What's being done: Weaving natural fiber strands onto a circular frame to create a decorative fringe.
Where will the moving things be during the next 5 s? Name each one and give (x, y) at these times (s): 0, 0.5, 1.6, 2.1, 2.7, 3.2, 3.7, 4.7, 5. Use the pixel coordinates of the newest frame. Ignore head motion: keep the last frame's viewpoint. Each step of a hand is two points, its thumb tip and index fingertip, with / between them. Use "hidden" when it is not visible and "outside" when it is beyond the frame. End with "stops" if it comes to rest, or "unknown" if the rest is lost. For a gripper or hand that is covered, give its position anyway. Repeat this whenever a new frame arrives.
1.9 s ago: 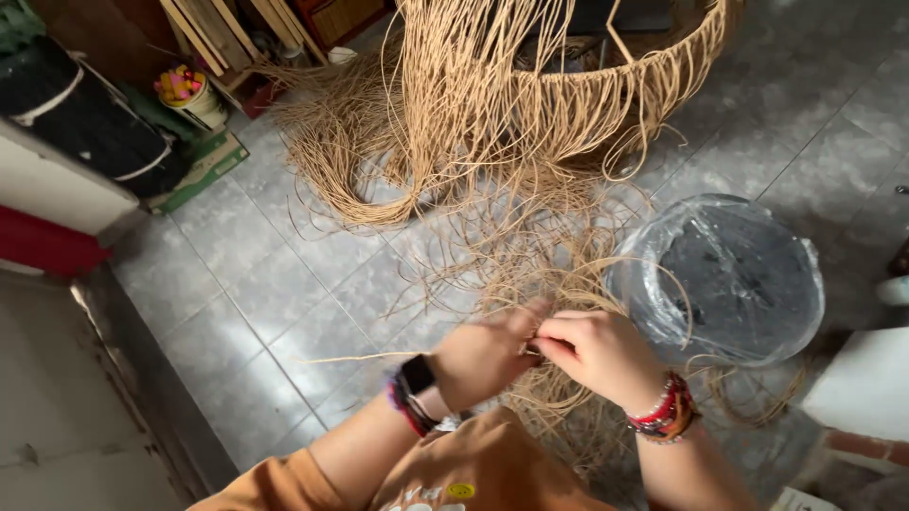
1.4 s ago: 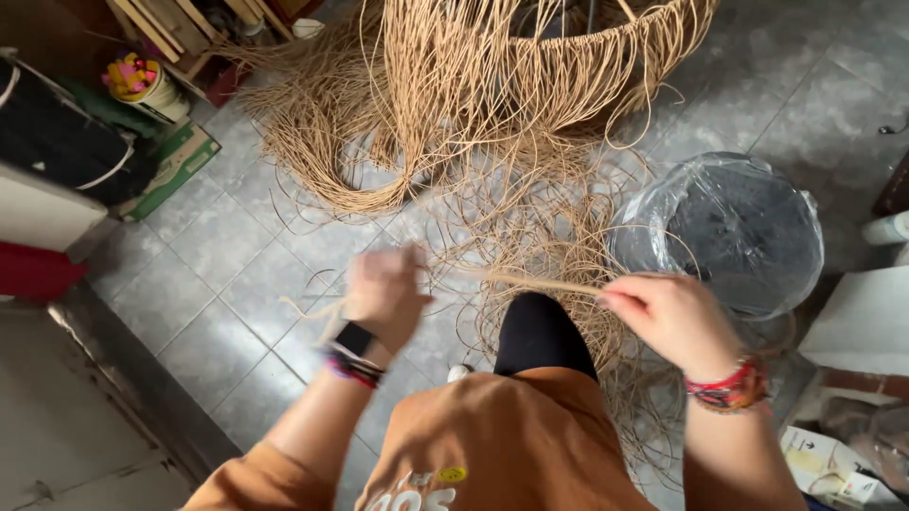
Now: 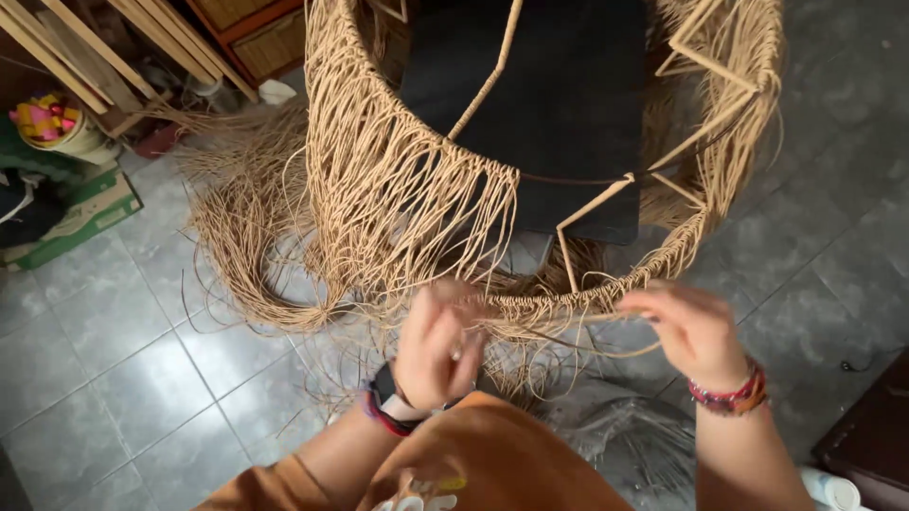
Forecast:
single tan fiber strand: (568, 318) (538, 181) (577, 215) (544, 226) (539, 226) (534, 231) stops
left hand: (492, 347)/(498, 314) (534, 236)/(537, 181) (568, 218)/(565, 203) (545, 276)/(539, 275) (564, 298)/(560, 312) (545, 316)/(558, 330) (539, 277)/(552, 275) (534, 302)/(540, 312) (518, 321)/(514, 334)
right hand: (645, 309)/(621, 302) (564, 175)/(562, 174) (586, 232)/(579, 226) (551, 234)/(550, 232) (551, 232)/(538, 222) (543, 237)/(532, 219) (545, 233)/(530, 220) stops

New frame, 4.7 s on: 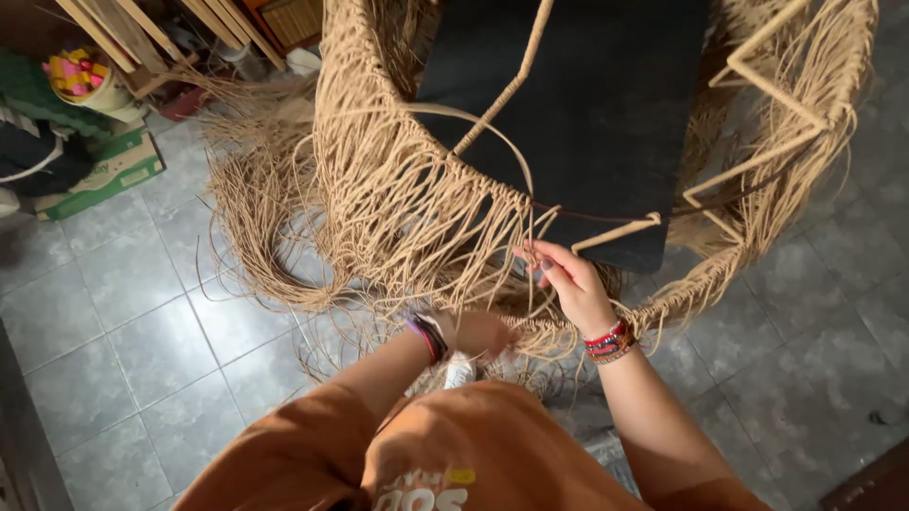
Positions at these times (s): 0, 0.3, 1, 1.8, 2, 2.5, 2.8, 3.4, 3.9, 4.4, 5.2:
single tan fiber strand: (531, 250) (532, 248) (522, 240) (536, 227) (536, 216) (531, 212) (512, 259) (500, 250) hidden hidden hidden
bundle of tan fringe strands: (476, 227) (476, 227) (476, 227) (476, 227) (476, 227) (476, 227) (476, 227) (476, 227) (459, 216) (444, 210) (418, 218)
left hand: (533, 319)/(537, 330) (512, 340)/(505, 352) (505, 276)/(518, 299) (531, 199)/(527, 199) (528, 153)/(530, 154) (520, 120)/(517, 132) (508, 286)/(520, 292) (469, 290)/(492, 252) (419, 282)/(417, 255) (453, 290)/(433, 236) (431, 276)/(433, 222)
right hand: (541, 260)/(526, 242) (538, 258)/(525, 242) (531, 259)/(521, 240) (549, 260)/(532, 257) (546, 266)/(528, 273) (545, 278)/(526, 287) (498, 319)/(488, 325) (505, 293)/(522, 264) (447, 237)/(472, 205) (435, 238)/(459, 210) (435, 238)/(449, 223)

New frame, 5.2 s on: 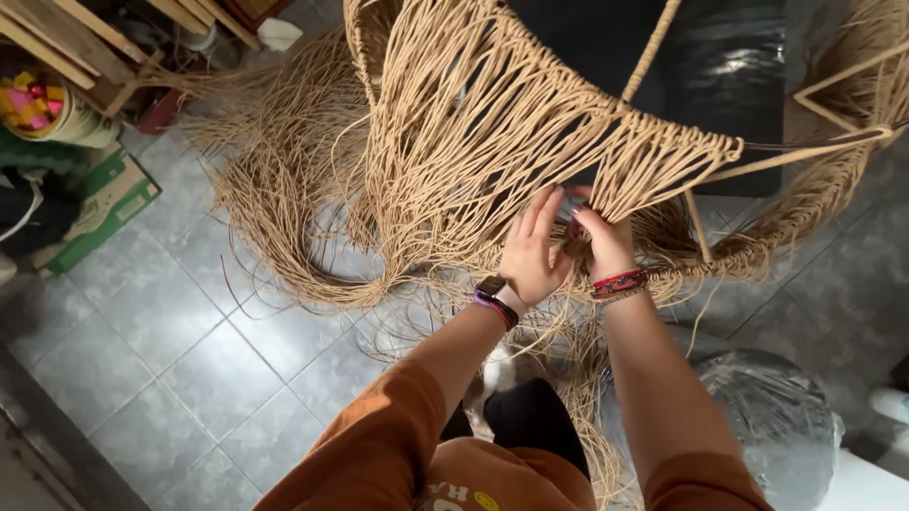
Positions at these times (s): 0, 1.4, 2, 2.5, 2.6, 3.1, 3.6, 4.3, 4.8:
bundle of tan fringe strands: (618, 196) (598, 237) (571, 275) (543, 342) (541, 349) (521, 353) (574, 459) (579, 421) (536, 419)
left hand: (560, 253)/(559, 191) (544, 192)/(546, 181) (554, 377)/(525, 312) (546, 480)/(538, 493) (545, 491)/(535, 483) outside/(480, 462) outside outside outside
right hand: (566, 210)/(574, 188) (557, 252)/(558, 248) (523, 334)/(522, 336) (544, 448)/(510, 413) outside/(485, 481) (456, 498)/(456, 483) outside outside outside

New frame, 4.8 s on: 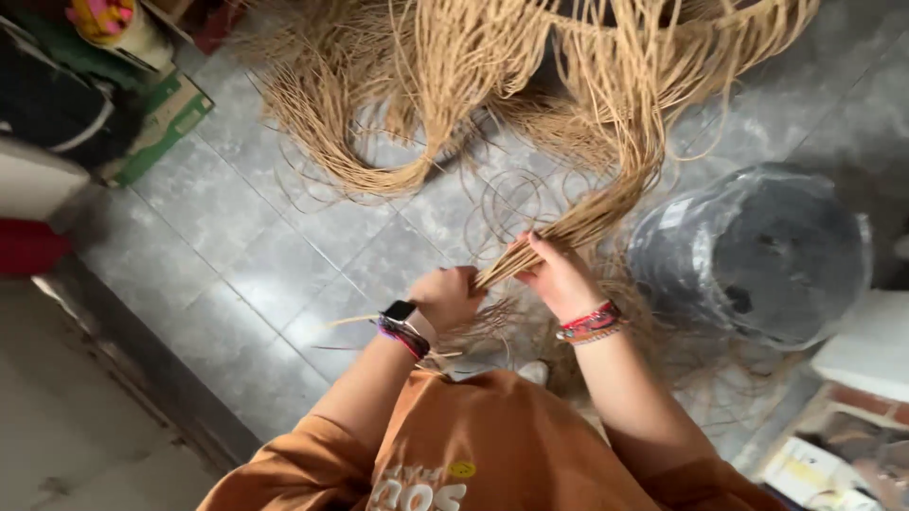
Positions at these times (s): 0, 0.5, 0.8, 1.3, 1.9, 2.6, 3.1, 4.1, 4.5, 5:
bundle of tan fringe strands: (589, 216) (381, 168) (431, 104) (431, 104) (431, 104) hidden hidden hidden hidden hidden
single tan fiber strand: hidden hidden hidden hidden (616, 402) (706, 449) (674, 487) outside outside outside
left hand: (480, 287)/(472, 283) (336, 216)/(319, 168) (480, 259)/(487, 231) (649, 345)/(663, 342) (633, 355)/(637, 364) (740, 444)/(743, 440) (623, 482)/(617, 472) outside outside outside
right hand: (527, 230)/(528, 240) (473, 267)/(477, 259) (516, 274)/(518, 262) (650, 356)/(657, 345) (607, 383)/(600, 409) (690, 462)/(682, 476) (724, 497)/(692, 475) outside outside outside

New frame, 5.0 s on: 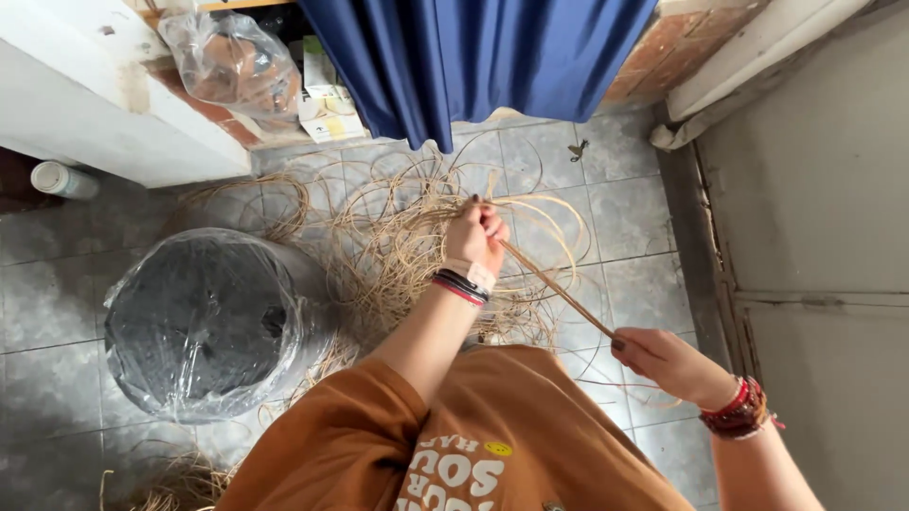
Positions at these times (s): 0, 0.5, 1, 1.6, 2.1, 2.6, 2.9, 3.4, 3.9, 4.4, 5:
single tan fiber strand: (554, 287) (561, 282) (570, 289) (570, 286) (593, 278) (608, 311) (596, 295) (625, 232) (609, 303) (600, 297) (628, 285)
left hand: (481, 200)/(482, 205) (483, 194)/(487, 207) (509, 213)/(510, 214) (502, 225)/(507, 227) (559, 238)/(561, 243) (591, 339)/(596, 340) (544, 209)/(558, 219) (605, 326)/(606, 319) (566, 245)/(594, 240) (590, 264)/(623, 268) (511, 252)/(469, 216)
right hand: (612, 338)/(617, 357) (614, 329)/(609, 351) (613, 330)/(607, 345) (613, 327)/(603, 338) (622, 286)/(608, 297) (609, 238)/(586, 241) (628, 305)/(608, 312) (625, 243)/(600, 252) (639, 324)/(626, 342) (611, 323)/(586, 326) (720, 319)/(702, 324)

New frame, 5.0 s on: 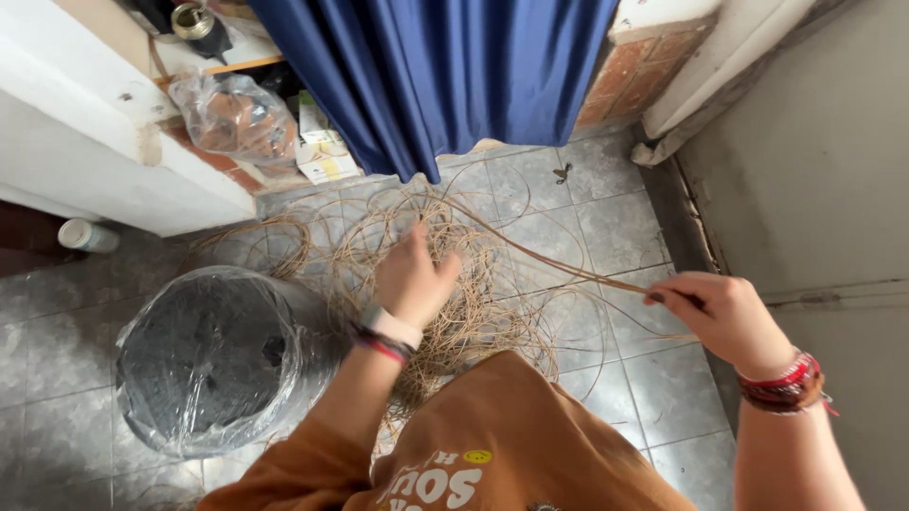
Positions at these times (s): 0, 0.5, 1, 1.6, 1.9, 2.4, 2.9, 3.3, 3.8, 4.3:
single tan fiber strand: (575, 271) (558, 249) (431, 279) outside outside outside outside outside outside outside
left hand: (460, 245)/(423, 218) (432, 266)/(428, 277) (391, 357)/(387, 360) outside outside outside outside outside outside outside
right hand: (660, 294)/(647, 301) (669, 258)/(677, 272) (484, 238)/(479, 246) (313, 477)/(317, 470) outside outside outside outside outside outside

